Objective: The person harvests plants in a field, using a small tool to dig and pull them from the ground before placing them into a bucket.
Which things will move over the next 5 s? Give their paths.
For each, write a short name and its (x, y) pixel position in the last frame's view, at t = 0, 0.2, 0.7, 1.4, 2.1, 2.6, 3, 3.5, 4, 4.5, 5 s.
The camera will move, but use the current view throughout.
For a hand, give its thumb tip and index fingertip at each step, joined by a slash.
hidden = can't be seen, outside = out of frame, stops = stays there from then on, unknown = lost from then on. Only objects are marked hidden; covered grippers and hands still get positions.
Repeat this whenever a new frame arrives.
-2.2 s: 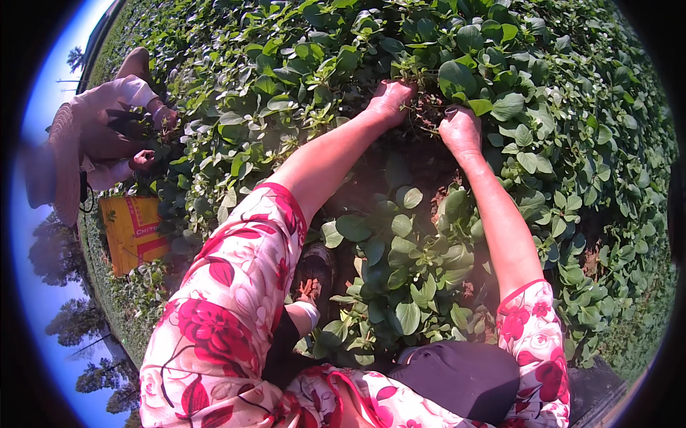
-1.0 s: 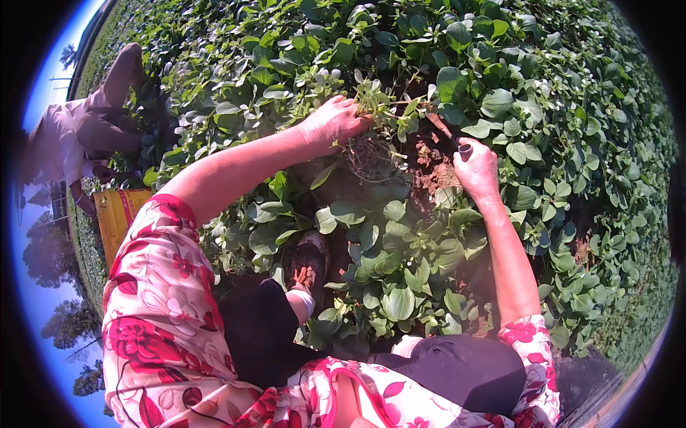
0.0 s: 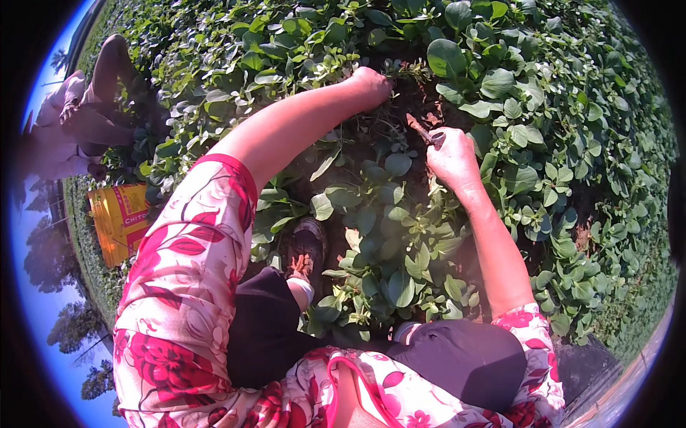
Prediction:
small metal weeding knife: (427, 134) (417, 122) (413, 116) (408, 148) (393, 145) (425, 125) (399, 114) (379, 111) (399, 121) (391, 119) (371, 96)
large bunch of weeds with roots: (359, 77) (362, 104) (365, 100) (363, 110) (360, 117) (329, 42) (359, 88) (353, 87) (292, 49) (345, 74) (335, 74)
left hand: (369, 99)/(385, 91) (371, 99)/(373, 95) (345, 86)/(353, 80) (345, 105)/(340, 102) (343, 117)/(344, 115) (338, 44)/(347, 43) (344, 87)/(343, 81) (341, 87)/(335, 81) (288, 44)/(302, 38) (323, 82)/(329, 81) (330, 80)/(332, 80)
right hand: (435, 145)/(432, 139) (424, 131)/(421, 124) (414, 122)/(410, 117) (419, 160)/(416, 157) (401, 152)/(397, 144) (433, 132)/(429, 126) (411, 124)/(405, 119) (388, 115)/(383, 107) (411, 131)/(405, 120) (392, 125)/(387, 116) (373, 104)/(370, 97)

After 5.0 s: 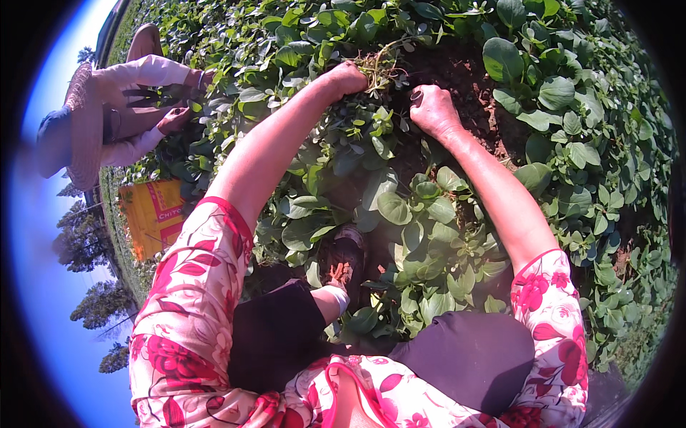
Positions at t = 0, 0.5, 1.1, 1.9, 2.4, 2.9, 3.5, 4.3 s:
small metal weeding knife: (415, 97) (417, 101) (418, 112) (408, 103) (482, 141) (536, 343) (464, 383) (497, 394)
large bunch of weeds with roots: (375, 73) (337, 61) (334, 64) (329, 65) (347, 21) (429, 86) hidden hidden
left hand: (370, 81)/(372, 80) (339, 68)/(351, 61) (333, 67)/(347, 62) (318, 69)/(331, 64) (339, 48)/(353, 37) (423, 67)/(452, 61) unknown
right hand: (417, 106)/(413, 98) (429, 117)/(423, 109) (423, 117)/(417, 106) (416, 110)/(411, 102) (503, 166)/(499, 152) (523, 359)/(532, 350) (447, 395)/(453, 390) (484, 406)/(493, 400)

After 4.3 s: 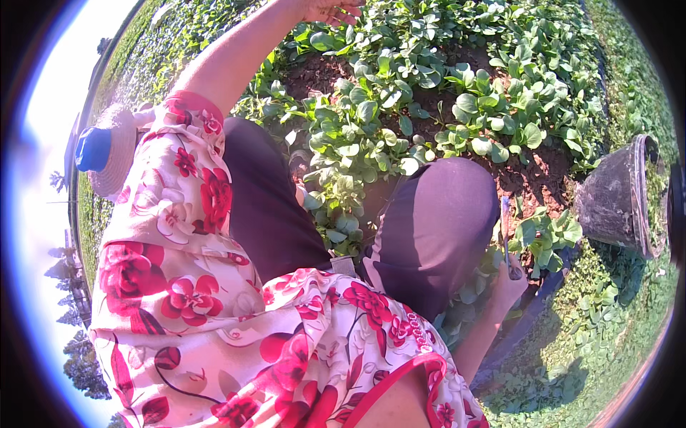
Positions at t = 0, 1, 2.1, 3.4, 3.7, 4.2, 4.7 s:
small metal weeding knife: (506, 242) (362, 101) (373, 117) (376, 127) (373, 124) (372, 118) (375, 117)
small bunch of leafy weeds: hidden (349, 121) (358, 116) (361, 135) (363, 132) (365, 138) (368, 136)
left hand: (359, 8)/(359, 14) (343, 146)/(355, 135) (346, 124)/(347, 120) (358, 141)/(354, 144) (360, 137)/(354, 140) (362, 148)/(366, 151) (364, 148)/(364, 151)
right hand: (506, 262)/(511, 254) (378, 96)/(374, 97) (374, 118)/(373, 116) (391, 134)/(386, 128) (389, 129)/(386, 124) (386, 115)/(379, 115) (388, 116)/(384, 114)

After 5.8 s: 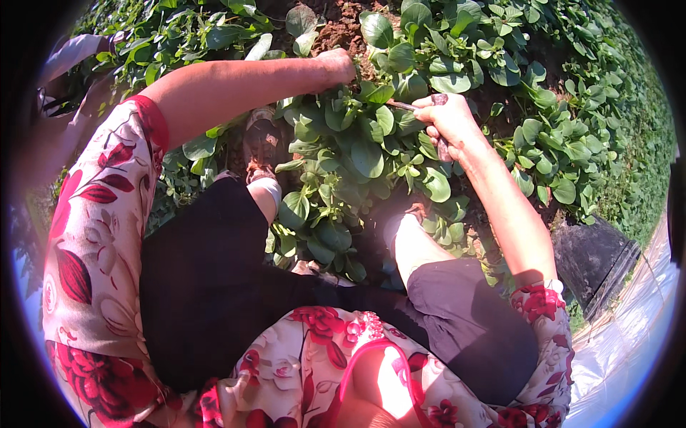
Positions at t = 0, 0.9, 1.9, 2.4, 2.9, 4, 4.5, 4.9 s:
small metal weeding knife: (411, 107) (457, 121) (439, 154) (424, 153) (431, 147) (441, 152) (433, 151) (427, 149)
small bunch of leafy weeds: (358, 77) hidden (379, 119) (396, 125) (390, 113) (403, 95) (401, 115) (393, 117)
left hand: (330, 86)/(337, 84) (360, 34)/(374, 24) (354, 121)/(362, 118) (373, 131)/(375, 126) (373, 110)/(380, 109) (406, 95)/(407, 94) (385, 120)/(390, 112) (374, 115)/(380, 112)
right hand: (420, 114)/(416, 107) (485, 149)/(480, 132) (459, 174)/(451, 160) (433, 171)/(428, 166) (435, 157)/(434, 148) (457, 165)/(451, 154) (445, 167)/(438, 161) (432, 158)/(432, 150)

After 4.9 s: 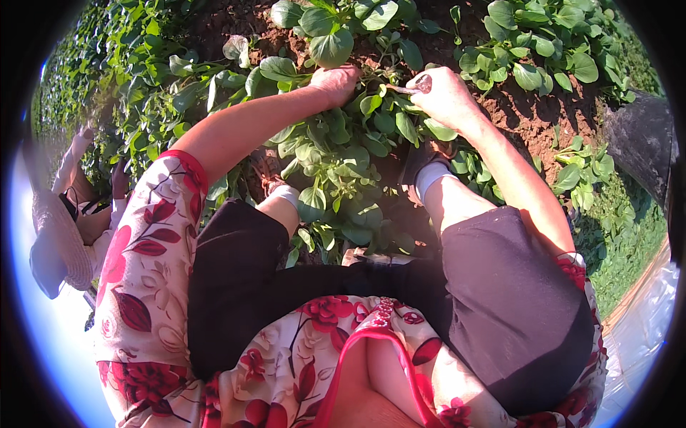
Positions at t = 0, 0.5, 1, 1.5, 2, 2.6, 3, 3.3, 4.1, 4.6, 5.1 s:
small metal weeding knife: (405, 90) (416, 105) (410, 112) (410, 116) (401, 122) (404, 130) (403, 130) (409, 142) (465, 97) (485, 112) (454, 109)
small bunch of leafy weeds: (368, 79) (367, 67) (370, 89) (371, 90) (374, 103) (379, 109) (380, 113) (373, 111) (409, 35) (429, 72) (422, 79)
left hand: (347, 88)/(354, 81) (354, 82)/(360, 80) (360, 110)/(357, 100) (349, 113)/(354, 104) (355, 126)/(355, 115) (361, 122)/(362, 121) (366, 121)/(367, 120) (360, 120)/(368, 110) (422, 30)/(424, 30) (418, 95)/(408, 83) (406, 98)/(402, 88)
right hand: (415, 96)/(412, 88) (440, 109)/(429, 104) (434, 122)/(425, 116) (431, 127)/(425, 123) (426, 131)/(415, 126) (425, 138)/(417, 136) (420, 133)/(411, 129) (434, 146)/(424, 142) (483, 113)/(475, 102) (503, 127)/(499, 120) (468, 128)/(463, 124)

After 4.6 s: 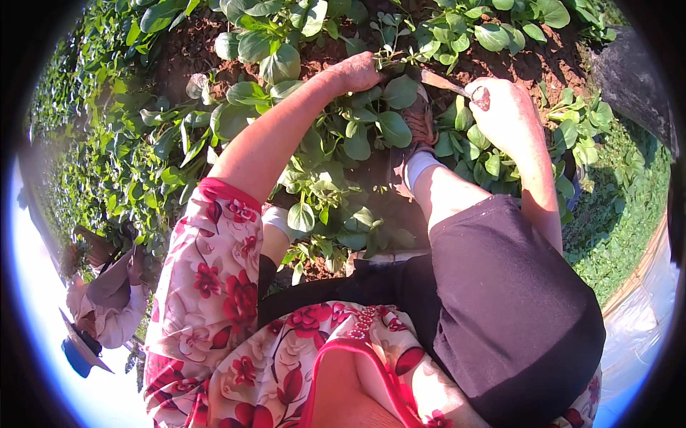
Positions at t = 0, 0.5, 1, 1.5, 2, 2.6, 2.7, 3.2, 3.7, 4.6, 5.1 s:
small metal weeding knife: (453, 87) (417, 93) (410, 96) (425, 97) (413, 79) (422, 87) (432, 90) (432, 90) (433, 93) (406, 92) (413, 96)
small bunch of leafy weeds: (391, 59) (390, 67) (395, 74) (374, 73) (352, 74) (368, 94) (368, 95) (360, 48) (365, 47) (354, 140) (371, 134)
left hand: (385, 86)/(374, 76) (379, 91)/(373, 81) (384, 92)/(384, 88) (368, 86)/(371, 79) (371, 65)/(368, 71) (374, 81)/(368, 80) (371, 75)/(369, 75) (367, 62)/(345, 51) (359, 49)/(352, 46) (369, 146)/(367, 146) (366, 110)/(364, 112)
right hand: (476, 98)/(471, 92) (437, 109)/(431, 106) (421, 102)/(417, 98) (431, 105)/(426, 94) (444, 90)/(438, 87) (437, 96)/(430, 89) (443, 94)/(438, 88) (449, 93)/(443, 92) (449, 94)/(442, 94) (434, 96)/(430, 86) (430, 102)/(415, 91)

